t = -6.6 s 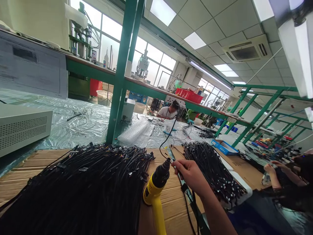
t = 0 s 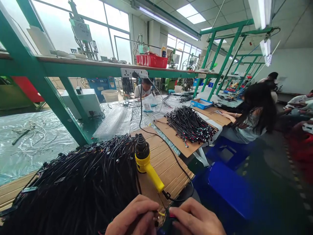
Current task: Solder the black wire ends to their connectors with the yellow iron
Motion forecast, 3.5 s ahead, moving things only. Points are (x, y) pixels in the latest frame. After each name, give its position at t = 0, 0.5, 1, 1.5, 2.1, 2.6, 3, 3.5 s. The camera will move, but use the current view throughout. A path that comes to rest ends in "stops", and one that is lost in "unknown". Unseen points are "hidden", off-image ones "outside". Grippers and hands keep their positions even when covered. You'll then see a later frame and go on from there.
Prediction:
black cable with connector: hidden hidden (155, 170) (152, 135) (152, 129) stops

